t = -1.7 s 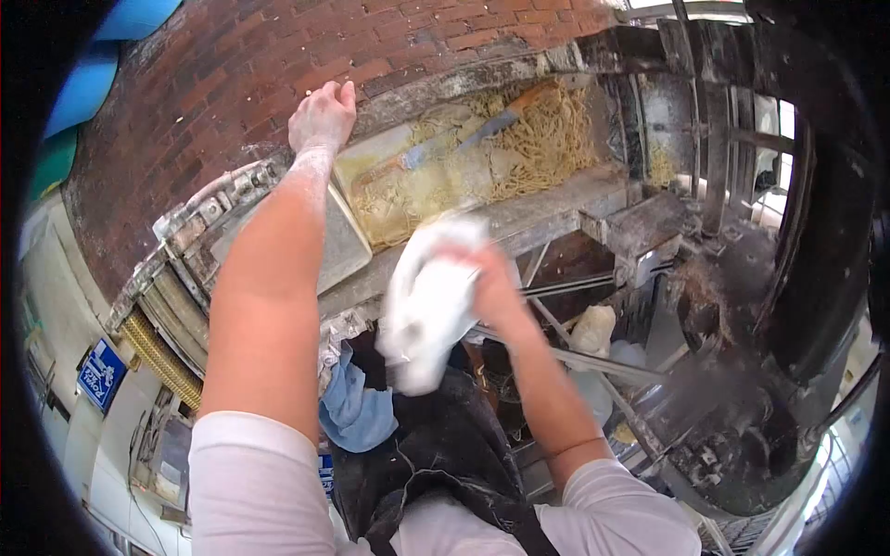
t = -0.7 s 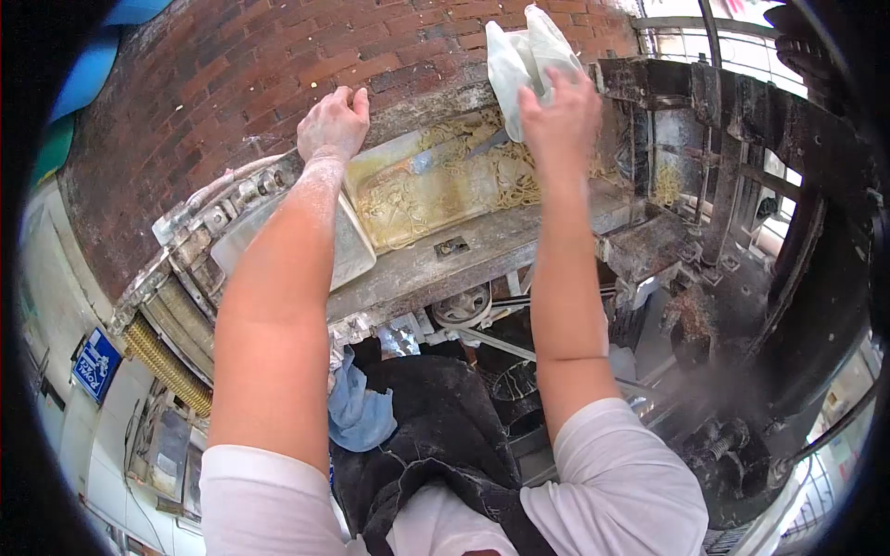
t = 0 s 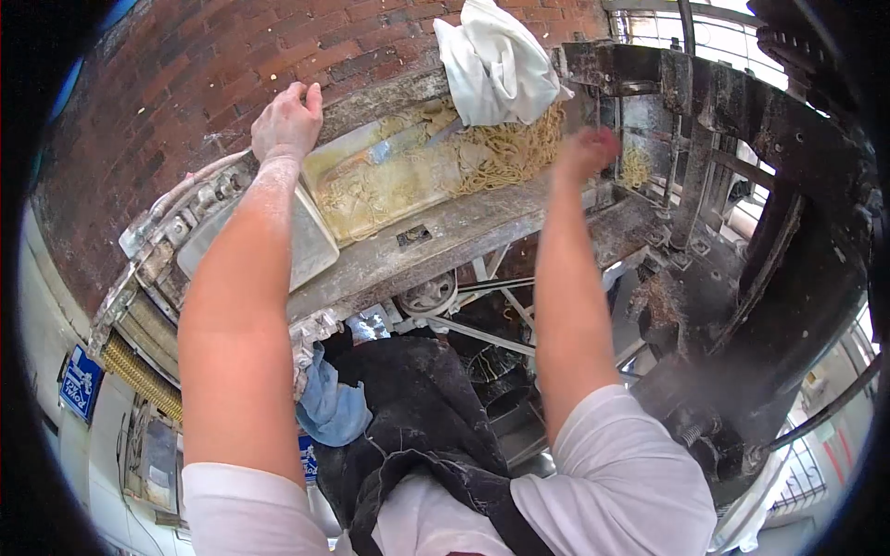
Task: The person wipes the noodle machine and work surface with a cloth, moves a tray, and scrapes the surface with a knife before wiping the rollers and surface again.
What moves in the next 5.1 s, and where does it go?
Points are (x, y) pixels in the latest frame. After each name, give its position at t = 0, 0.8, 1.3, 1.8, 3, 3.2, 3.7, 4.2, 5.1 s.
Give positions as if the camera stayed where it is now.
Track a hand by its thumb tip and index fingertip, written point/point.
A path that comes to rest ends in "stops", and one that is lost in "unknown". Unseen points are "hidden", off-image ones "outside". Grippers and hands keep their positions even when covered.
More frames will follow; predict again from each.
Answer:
small clump of noodle scraps: (636, 168) (613, 167) hidden hidden hidden hidden hidden hidden hidden
right hand: (590, 124)/(603, 126) (621, 145)/(615, 149) (631, 137)/(633, 138) (634, 139)/(629, 139) (625, 138)/(626, 136) (629, 138)/(629, 135) (628, 141)/(627, 144) (632, 138)/(630, 135) (635, 140)/(633, 133)

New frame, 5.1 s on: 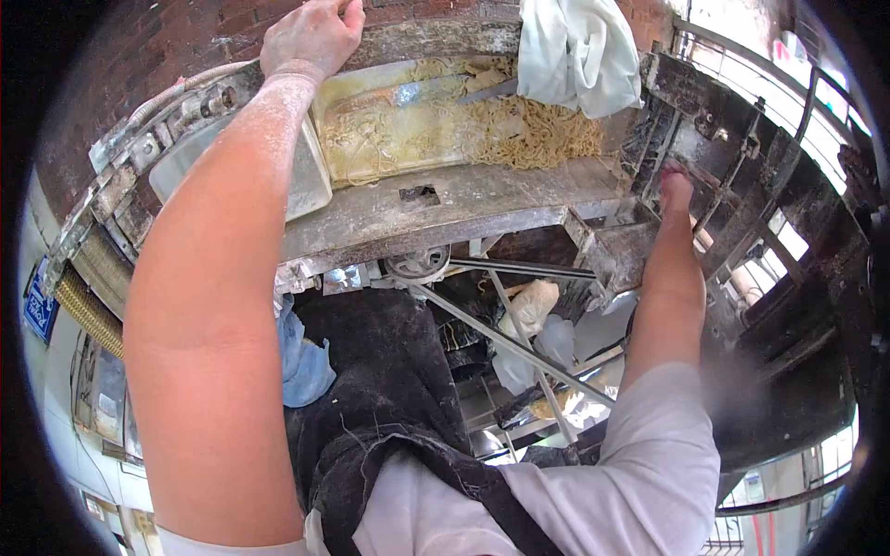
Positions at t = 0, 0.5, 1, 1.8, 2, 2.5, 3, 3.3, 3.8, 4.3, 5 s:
right hand: (673, 165)/(673, 158) (665, 186)/(663, 180) (663, 196)/(663, 196) (639, 215)/(646, 211) (639, 215)/(647, 209) (663, 166)/(661, 157) (653, 151)/(658, 148) (698, 105)/(698, 103) (694, 111)/(694, 115) (693, 111)/(693, 111) (696, 110)/(695, 106)

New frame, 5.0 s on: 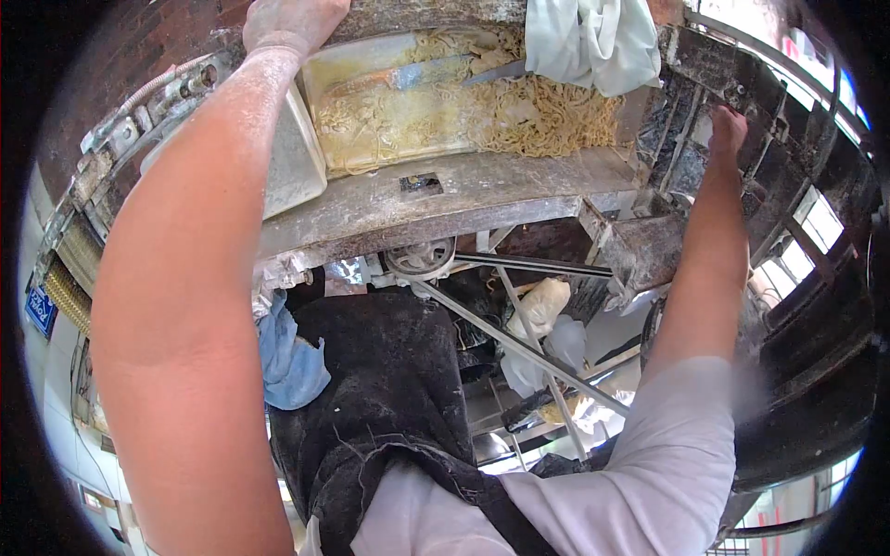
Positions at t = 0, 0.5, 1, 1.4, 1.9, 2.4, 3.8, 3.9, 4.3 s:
right hand: (714, 98)/(713, 94) (715, 108)/(715, 104) (712, 106)/(709, 99) (719, 104)/(713, 93) (712, 103)/(706, 97) (708, 107)/(718, 103) (695, 106)/(697, 98) (694, 100)/(697, 96) (697, 93)/(699, 92)

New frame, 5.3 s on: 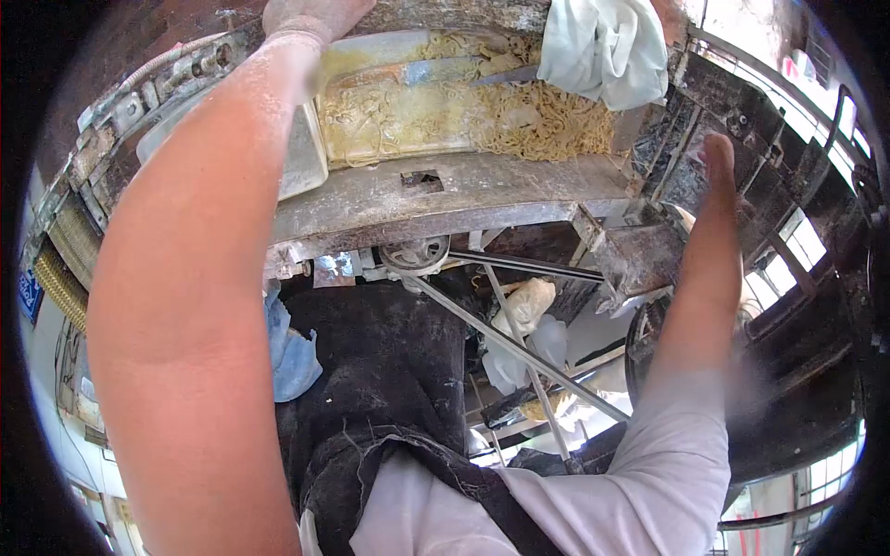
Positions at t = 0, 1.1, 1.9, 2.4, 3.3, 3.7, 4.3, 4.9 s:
white cloth: (602, 50) (602, 50) (602, 50) (602, 50) (653, 104) (641, 103) (672, 131) (643, 164)
right hand: (703, 122)/(697, 122) (678, 161)/(677, 160) (674, 162)/(674, 151) (648, 94)/(683, 109) (735, 132)/(735, 141) (700, 104)/(720, 127) (701, 132)/(711, 135) (678, 177)/(688, 172)

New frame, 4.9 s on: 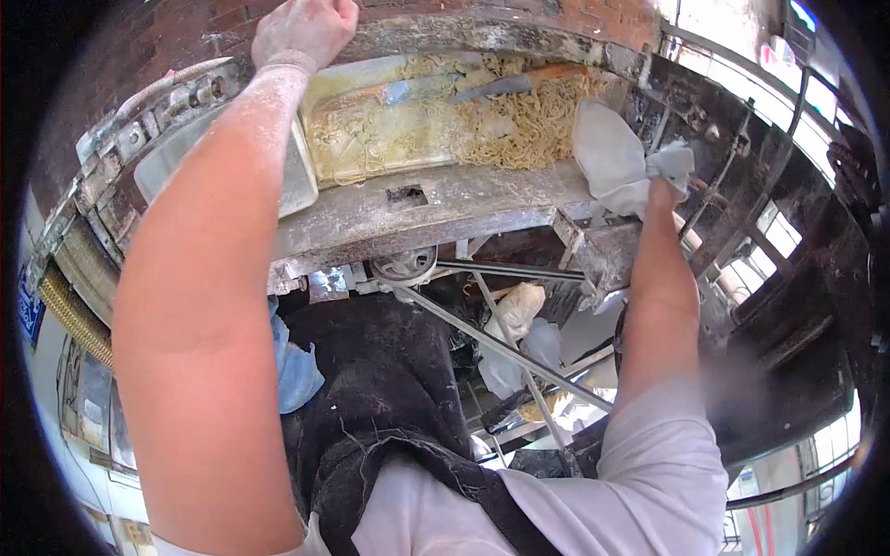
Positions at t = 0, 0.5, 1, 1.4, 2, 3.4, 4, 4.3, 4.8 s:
white cloth: (622, 164) (625, 164) (631, 173) (641, 130) (622, 179) (636, 130) (623, 159) (627, 150) (564, 182)
right hand: (656, 174)/(666, 168) (668, 180)/(672, 183) (659, 183)/(663, 183) (683, 125)/(689, 130) (659, 169)/(668, 170) (660, 132)/(666, 130) (639, 156)/(647, 145) (645, 163)/(651, 145) (565, 166)/(559, 159)

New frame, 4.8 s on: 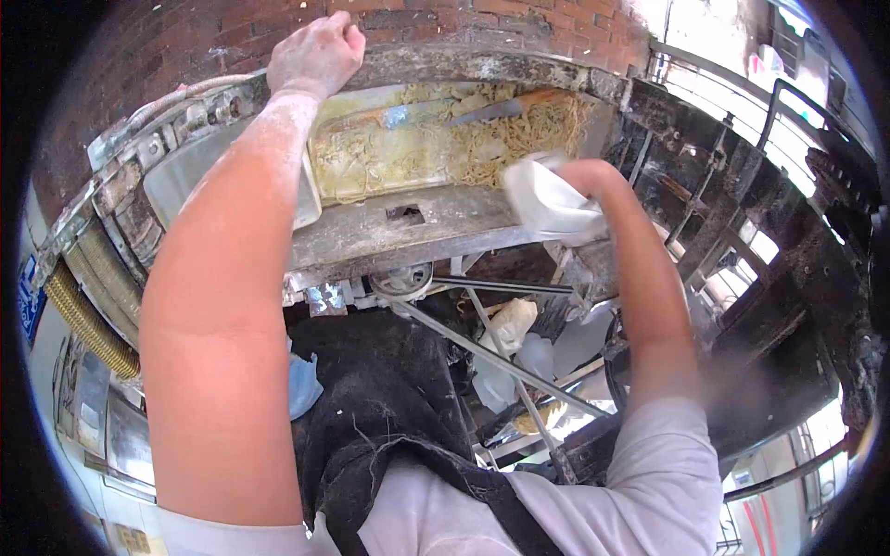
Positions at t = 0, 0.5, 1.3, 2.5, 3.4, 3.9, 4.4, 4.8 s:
white cloth: (552, 202) (427, 67) (462, 55) (469, 61) (482, 68) (441, 71) (400, 87) (383, 91)
left hand: (351, 26)/(343, 18) (356, 20)/(345, 14) (341, 23)/(327, 26) (285, 34)/(303, 38) (363, 7)/(339, 16) (360, 13)/(338, 17) (370, 34)/(344, 14) (392, 49)/(369, 24)
right hand: (552, 187)/(547, 180) (486, 36)/(496, 32) (495, 38)/(508, 34) (488, 41)/(507, 38) (569, 71)/(568, 58) (466, 105)/(457, 87) (381, 131)/(395, 92) (349, 127)/(382, 74)

